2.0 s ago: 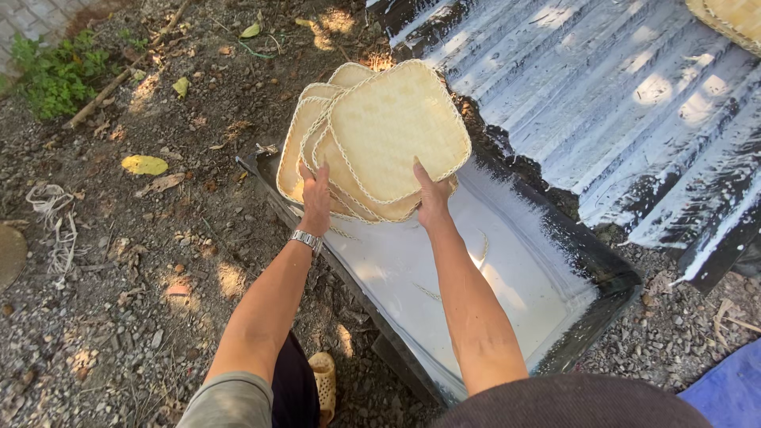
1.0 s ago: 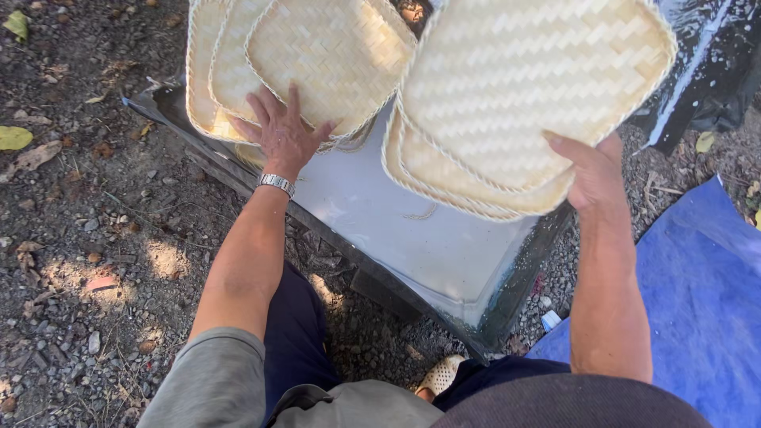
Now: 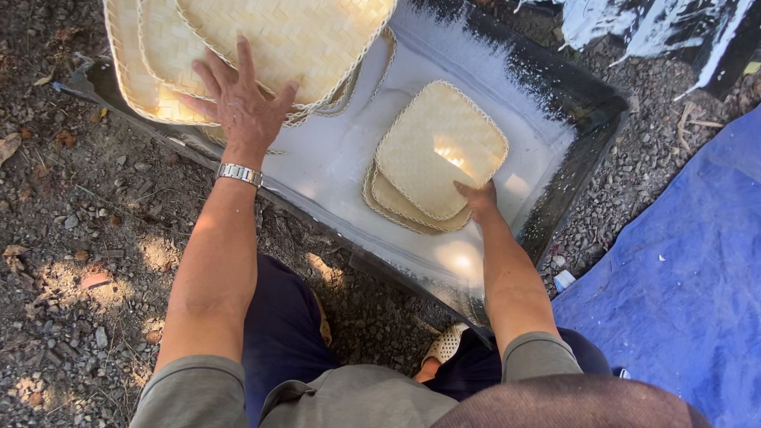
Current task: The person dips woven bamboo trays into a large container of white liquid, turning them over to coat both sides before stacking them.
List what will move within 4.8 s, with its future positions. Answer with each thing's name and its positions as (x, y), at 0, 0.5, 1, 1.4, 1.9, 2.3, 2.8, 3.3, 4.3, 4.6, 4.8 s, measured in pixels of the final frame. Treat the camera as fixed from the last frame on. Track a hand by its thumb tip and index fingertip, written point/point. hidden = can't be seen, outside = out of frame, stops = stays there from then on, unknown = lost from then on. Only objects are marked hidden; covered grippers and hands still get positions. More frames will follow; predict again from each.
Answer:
small stack of woven bamboo trays: (438, 156) (437, 139) (435, 154) (460, 162) (466, 156) (430, 175) (443, 167) (471, 169) outside outside outside
left hand: (297, 89)/(240, 38) (297, 87)/(239, 33) (297, 87)/(239, 36) (294, 91)/(236, 43) (293, 88)/(239, 41) (289, 94)/(235, 47) (289, 96)/(235, 46) (292, 110)/(237, 63) (293, 113)/(238, 65) (289, 109)/(234, 64) (291, 106)/(229, 58)
right hand: (454, 184)/(468, 171) (459, 171)/(484, 152) (450, 196)/(452, 201) (472, 194)/(481, 197) (486, 166)/(517, 145) (460, 192)/(463, 184) (462, 192)/(456, 197) (503, 163)/(522, 126) outside (565, 38)/outside (527, 61)/(557, 30)

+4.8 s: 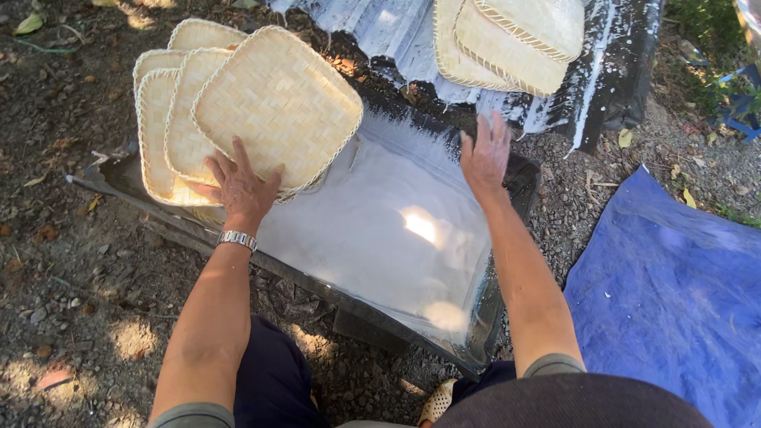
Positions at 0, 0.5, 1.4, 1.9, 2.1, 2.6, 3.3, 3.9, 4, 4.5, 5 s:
thick stack of woven bamboo trays: (259, 115) (273, 126) (265, 134) (307, 162) (358, 196) (400, 235) (391, 228) (413, 247) (413, 250) (390, 251) (380, 248)
left hand: (282, 174)/(232, 138) (273, 172)/(225, 140) (197, 151)/(175, 148) (218, 152)/(185, 144) (284, 167)/(274, 175) (361, 220)/(331, 207) (372, 211)/(331, 184) (377, 236)/(347, 241) (376, 237)/(350, 246) (356, 229)/(346, 241) (350, 228)/(331, 234)
right hand: (462, 136)/(479, 115) (338, 150)/(348, 138) (314, 133)/(306, 123) (362, 174)/(356, 165) (407, 200)/(400, 192) (435, 240)/(443, 233) (421, 243)/(424, 242) (448, 232)/(480, 235) (447, 233)/(480, 234) (424, 235)/(434, 246) (425, 242)/(440, 247)

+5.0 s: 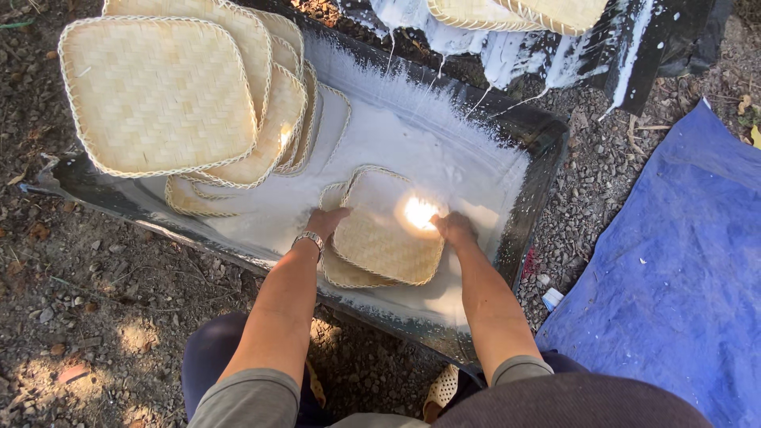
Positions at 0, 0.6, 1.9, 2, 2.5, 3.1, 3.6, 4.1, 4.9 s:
thick stack of woven bamboo trays: (384, 228) (402, 230) (395, 224) (398, 222) (397, 212) (406, 183) (404, 191) (383, 198) (389, 214)
left hand: (348, 210)/(331, 216) (361, 215)/(346, 222) (350, 223)/(328, 215) (350, 223)/(325, 211) (340, 224)/(321, 198) (353, 202)/(336, 161) (359, 196)/(362, 154) (338, 187)/(314, 168) (352, 212)/(328, 194)
right hand: (432, 219)/(450, 222) (444, 204)/(467, 195) (435, 202)/(475, 189) (435, 202)/(471, 187) (442, 198)/(465, 179) (444, 215)/(451, 202) (444, 228)/(448, 212) (467, 207)/(468, 206) (539, 140)/(548, 131)

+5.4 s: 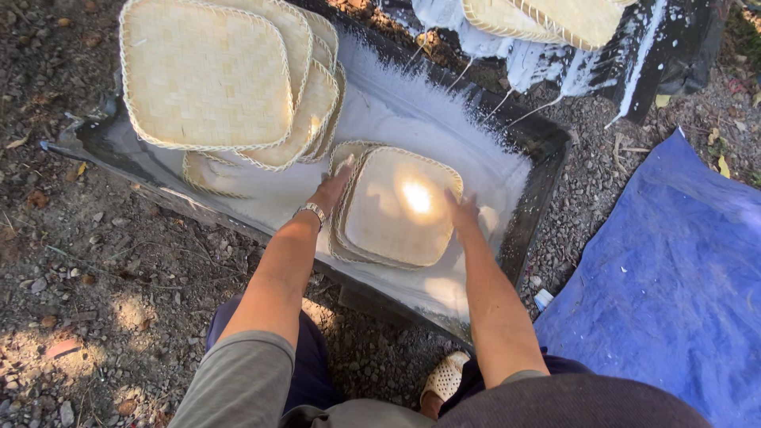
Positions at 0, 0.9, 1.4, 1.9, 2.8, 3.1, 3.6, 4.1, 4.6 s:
thick stack of woven bamboo trays: (398, 207) (395, 195) (425, 172) (412, 203) (424, 216) (433, 204) (470, 173) (512, 147) outside
left hand: (352, 165)/(341, 175) (373, 177)/(361, 162) (413, 169)/(395, 135) (422, 210)/(429, 191) (436, 243)/(450, 222) (434, 243)/(462, 216) (427, 214)/(416, 156) (324, 131)/(305, 118) (333, 134)/(314, 123)
right hand: (448, 188)/(470, 190) (449, 203)/(435, 197) (462, 191)/(447, 195) (487, 196)/(443, 197) (479, 230)/(475, 222) (482, 224)/(479, 213) (507, 223)/(516, 193) (579, 226)/(579, 170) outside

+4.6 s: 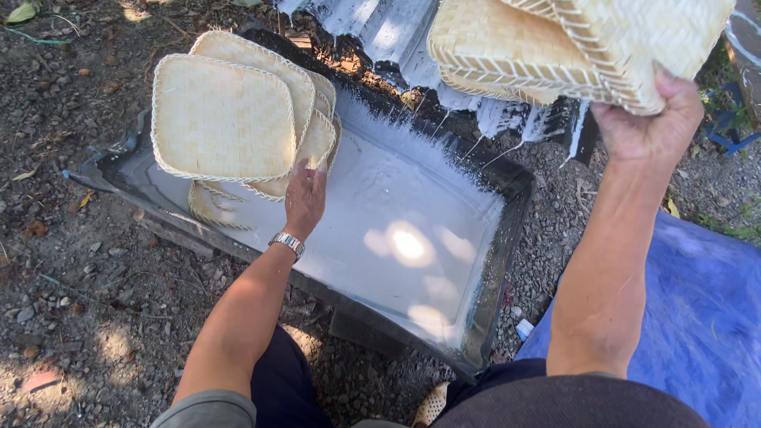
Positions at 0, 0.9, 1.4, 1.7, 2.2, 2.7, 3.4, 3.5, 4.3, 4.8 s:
thick stack of woven bamboo trays: (577, 30) (529, 23) (529, 79) stops
stack of woven bamboo trays: (233, 115) (233, 115) (233, 115) (233, 115) (253, 117) (273, 122) (414, 242) (406, 242) (406, 246) (417, 253)
left hand: (323, 169)/(306, 160) (350, 190)/(340, 179) (313, 169)/(302, 154) (179, 143)/(98, 132) (226, 155)/(182, 142) (231, 163)/(190, 166) (374, 222)/(350, 219) (368, 218)/(349, 216) (360, 217)/(350, 221) (372, 240)/(363, 235)
right hand: (666, 77)/(646, 38) (524, 61)/(592, 24) (474, 92)/(483, 61) (346, 177)/(362, 159) (292, 145)/(303, 135) (321, 158)/(315, 146) (460, 238)/(445, 239) (450, 239)/(437, 241) (448, 249)/(437, 257) (460, 244)/(456, 248)

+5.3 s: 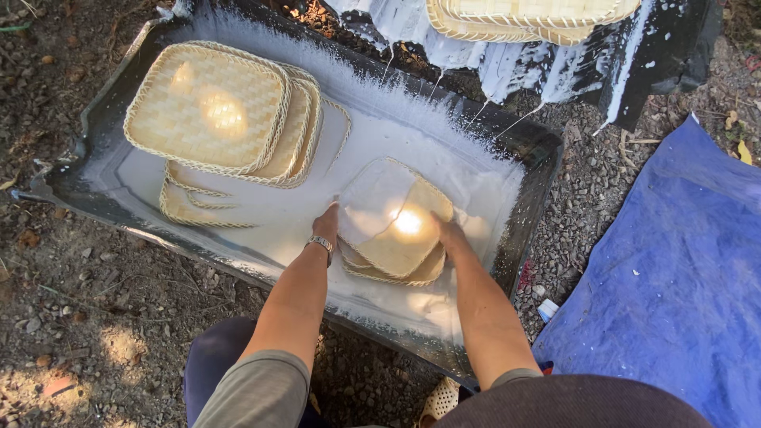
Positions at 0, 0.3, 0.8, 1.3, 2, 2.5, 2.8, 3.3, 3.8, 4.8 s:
stack of woven bamboo trays: (395, 221) (383, 220) (384, 217) (388, 216) (398, 185) (428, 192) (398, 198) (392, 212) (383, 219) (334, 208)
left hand: (336, 201)/(337, 217) (330, 195)/(327, 201) (345, 207)/(336, 204) (340, 191)/(331, 194) (316, 172)/(336, 167) (402, 184)/(378, 160) (366, 197)/(346, 151) (343, 229)/(345, 192) (345, 236)/(343, 165) (291, 170)/(281, 161)
right hand: (432, 213)/(435, 224) (424, 215)/(457, 199) (420, 215)/(439, 220) (425, 202)/(425, 196) (446, 199)/(463, 164) (451, 223)/(454, 207) (443, 225)/(453, 190) (444, 205)/(442, 195) (417, 212)/(416, 197) (355, 228)/(365, 184)

